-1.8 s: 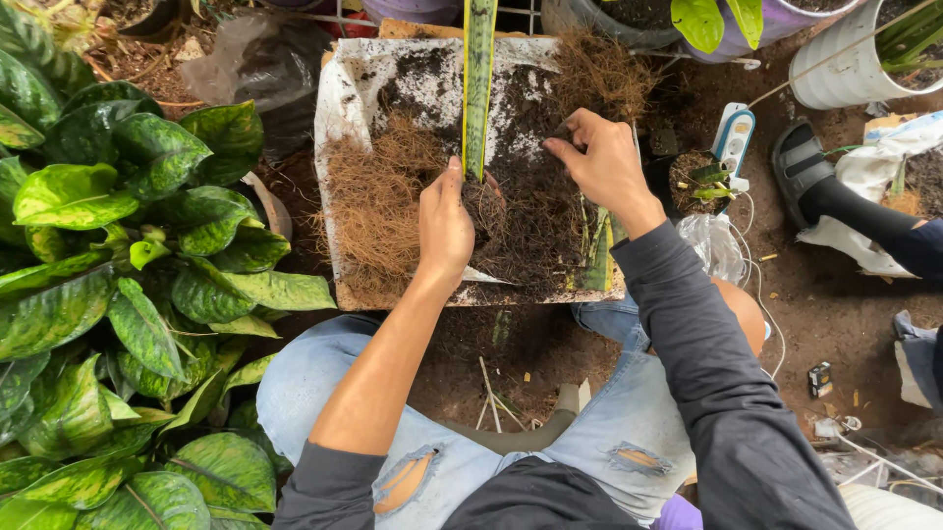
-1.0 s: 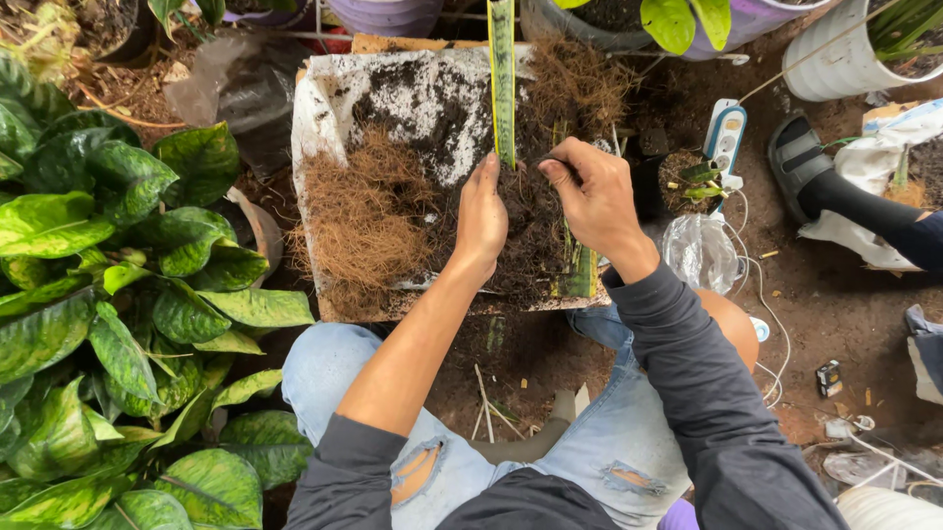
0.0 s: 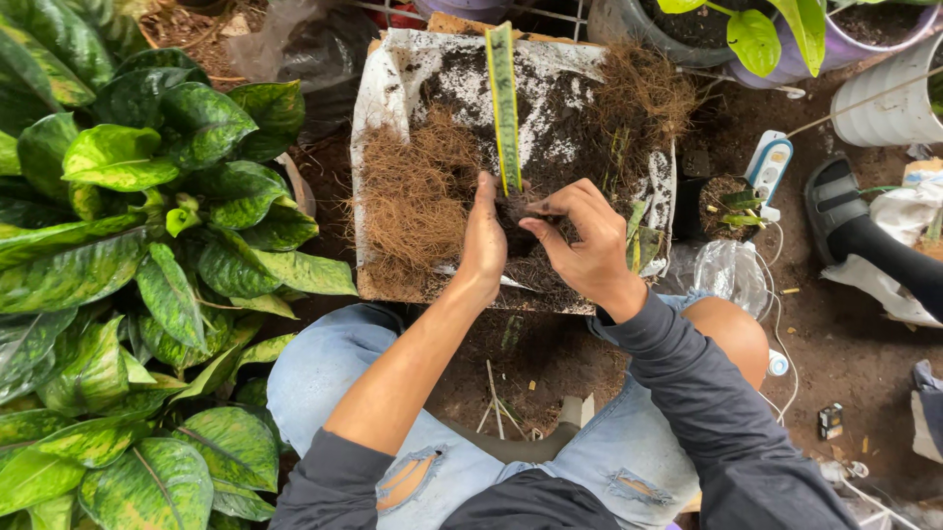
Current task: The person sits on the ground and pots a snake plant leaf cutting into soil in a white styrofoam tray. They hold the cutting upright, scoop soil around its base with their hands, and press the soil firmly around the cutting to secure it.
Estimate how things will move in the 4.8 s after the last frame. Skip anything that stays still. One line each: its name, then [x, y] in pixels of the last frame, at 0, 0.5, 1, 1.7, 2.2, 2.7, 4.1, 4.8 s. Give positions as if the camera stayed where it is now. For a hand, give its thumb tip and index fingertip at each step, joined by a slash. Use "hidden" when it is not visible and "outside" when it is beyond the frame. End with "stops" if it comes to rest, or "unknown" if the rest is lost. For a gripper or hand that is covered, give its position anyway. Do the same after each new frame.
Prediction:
snake plant leaf cutting with soil ball: [507, 135] [563, 114] [586, 111] [593, 107] [603, 123] [622, 105] [729, 92] [728, 89]
left hand: [481, 174]/[526, 189] [527, 154]/[571, 177] [564, 151]/[600, 166] [561, 152]/[596, 181] [555, 172]/[565, 147] [604, 170]/[574, 105] [633, 170]/[625, 168] [630, 165]/[622, 166]
right hand: [524, 219]/[541, 208] [573, 193]/[582, 202] [600, 197]/[617, 192] [586, 164]/[617, 133] [567, 177]/[553, 163] [574, 161]/[560, 166] [697, 105]/[679, 134] [688, 111]/[670, 137]

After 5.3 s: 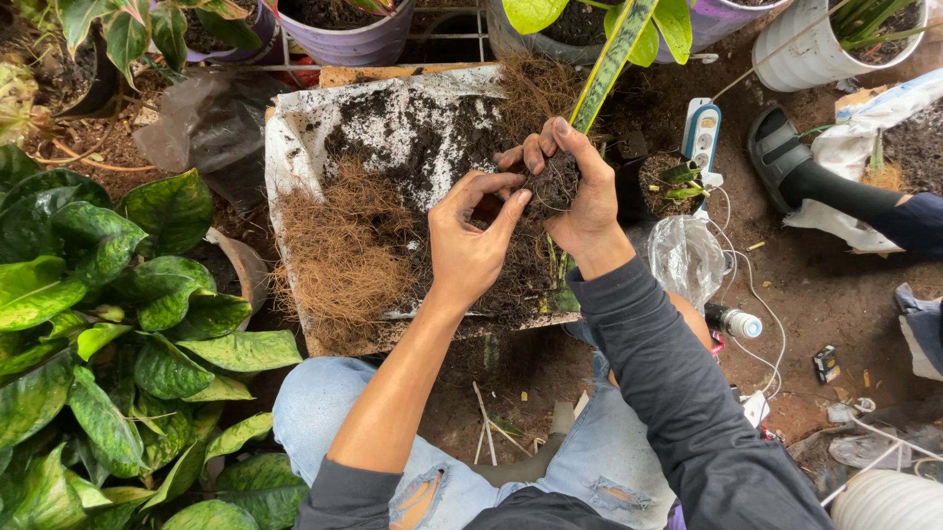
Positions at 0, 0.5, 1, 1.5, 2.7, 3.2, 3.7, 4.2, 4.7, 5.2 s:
snake plant leaf cutting with soil ball: [592, 100] [593, 101] [584, 103] [565, 104] [497, 143] [511, 154] [431, 176] [362, 216] [371, 210] [380, 206]
left hand: [525, 195]/[521, 186] [517, 192]/[515, 189] [539, 202]/[519, 196] [521, 198]/[511, 192] [450, 177]/[491, 217] [474, 191]/[502, 219] [416, 216]/[444, 229] [344, 251]/[389, 261] [348, 246]/[398, 254] [348, 244]/[406, 253]
right hand: [567, 123]/[556, 153] [569, 123]/[558, 149] [551, 131]/[544, 154] [528, 146]/[523, 149] [489, 209]/[475, 182] [509, 219]/[486, 194] [446, 235]/[430, 217] [467, 214]/[466, 181] [459, 218]/[448, 200] [477, 238]/[475, 205]

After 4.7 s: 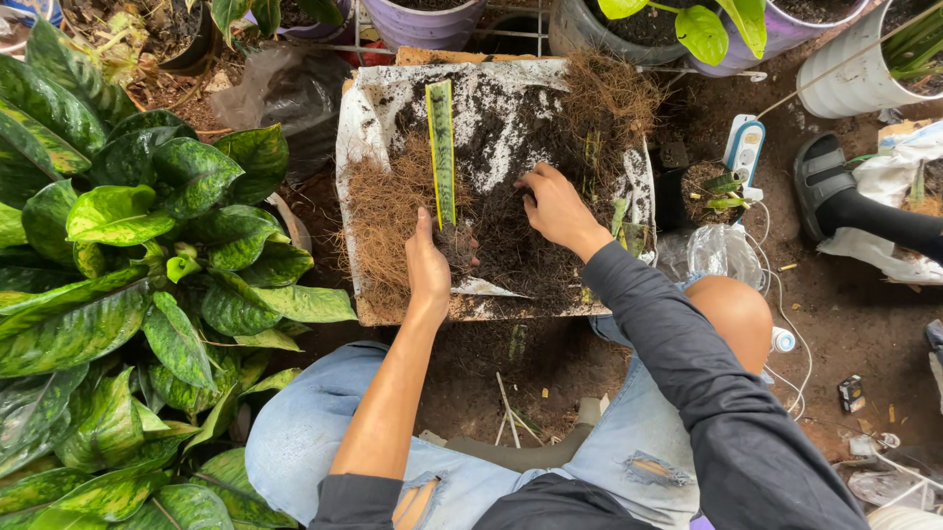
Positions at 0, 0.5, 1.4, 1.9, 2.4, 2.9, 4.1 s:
snake plant leaf cutting with soil ball: [443, 177] [450, 175] [446, 185] [462, 182] [515, 152] [492, 117] [446, 145]
clump of dark soil: hidden hidden hidden hidden hidden [620, 158] [564, 205]
left hand: [418, 208]/[462, 223] [418, 207]/[468, 223] [412, 220]/[459, 229] [431, 214]/[476, 232] [493, 194]/[538, 211] [476, 168]/[525, 180] [430, 186]/[478, 196]
right hand: [522, 195]/[513, 177] [535, 216]/[536, 185] [509, 261]/[490, 197] [532, 228]/[515, 204] [566, 192]/[576, 180] [660, 127]/[609, 127] [605, 166]/[551, 182]

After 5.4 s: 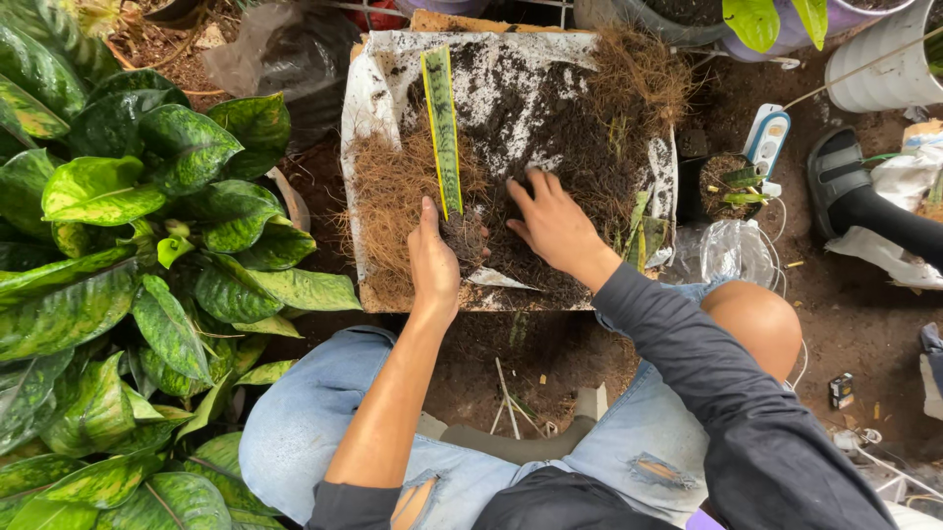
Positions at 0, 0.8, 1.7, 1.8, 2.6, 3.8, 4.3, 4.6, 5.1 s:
snake plant leaf cutting with soil ball: [445, 153] [506, 110] [560, 58] [557, 57] [560, 54] [577, 53] [541, 56] [565, 49] [661, 73]
clump of dark soil: hidden [597, 155] [610, 112] [610, 110] [596, 111] hidden hidden hidden hidden
left hand: [423, 201]/[469, 214] [543, 173]/[537, 158] [567, 116]/[569, 116] [566, 118]/[569, 119] [540, 108]/[558, 109] [542, 120]/[563, 117] [533, 109]/[553, 110] [540, 98]/[577, 127] [590, 95]/[619, 138]
right hand: [509, 223]/[510, 174] [588, 159]/[585, 141] [632, 119]/[611, 88] [631, 121]/[610, 86] [607, 114]/[589, 89] [603, 136]/[610, 105] [603, 121]/[624, 79] [585, 117]/[577, 104] [613, 107]/[622, 63]

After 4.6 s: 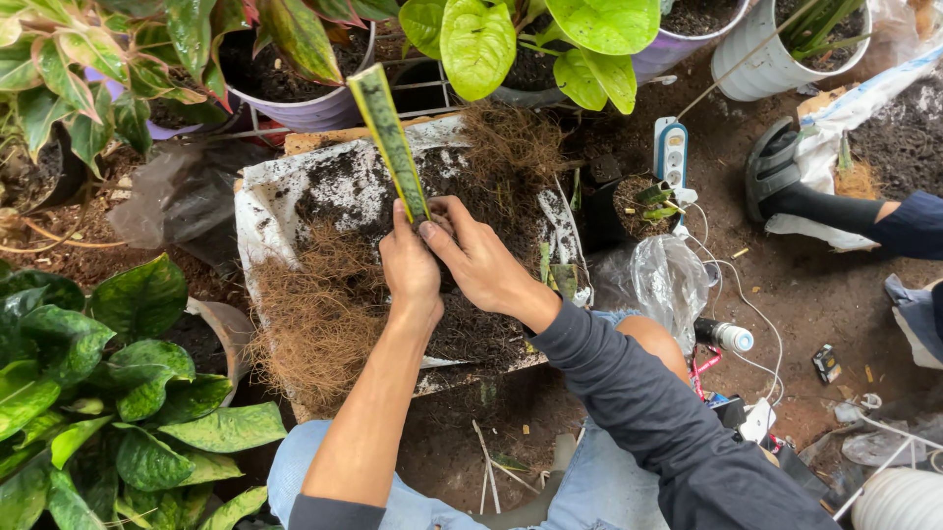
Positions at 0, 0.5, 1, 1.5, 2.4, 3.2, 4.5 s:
snake plant leaf cutting with soil ball: [401, 165] [489, 169] [507, 184] [541, 163] [508, 167] [504, 162] [495, 156]
left hand: [397, 207]/[441, 222] [428, 205]/[480, 225] [407, 221]/[413, 173] [462, 242]/[438, 181] [458, 227]/[454, 201] [450, 221]/[466, 208] [450, 230]/[461, 220]
right hand: [426, 227]/[427, 209] [447, 216]/[452, 168] [457, 222]/[445, 175] [489, 187]/[462, 180] [463, 214]/[451, 209] [468, 201]/[453, 196] [486, 198]/[454, 203]

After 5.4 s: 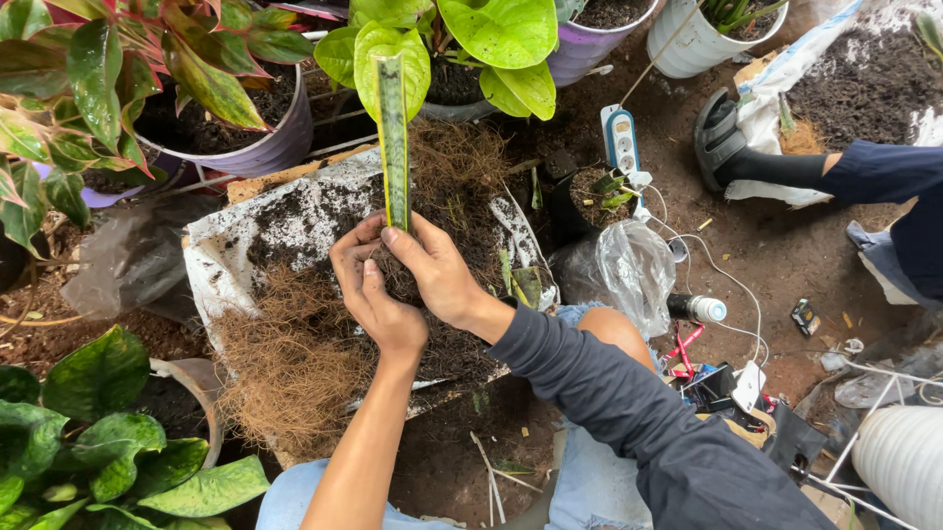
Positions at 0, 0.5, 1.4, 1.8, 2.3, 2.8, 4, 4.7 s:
snake plant leaf cutting with soil ball: [395, 174] [387, 172] [404, 186] [378, 233] [378, 220] [345, 228] [353, 207] [362, 206]
left hand: [369, 262]/[380, 233] [370, 260]/[357, 232] [361, 252]/[398, 235] [363, 275]/[411, 253] [358, 273]/[398, 275] [331, 280]/[374, 292] [341, 259]/[382, 272] [315, 263]/[374, 257]
right hand: [390, 233]/[366, 222] [385, 240]/[368, 224] [418, 260]/[405, 238] [412, 320]/[403, 280] [377, 296]/[371, 275] [364, 299]/[347, 274] [368, 299]/[356, 262] [361, 301]/[355, 261]

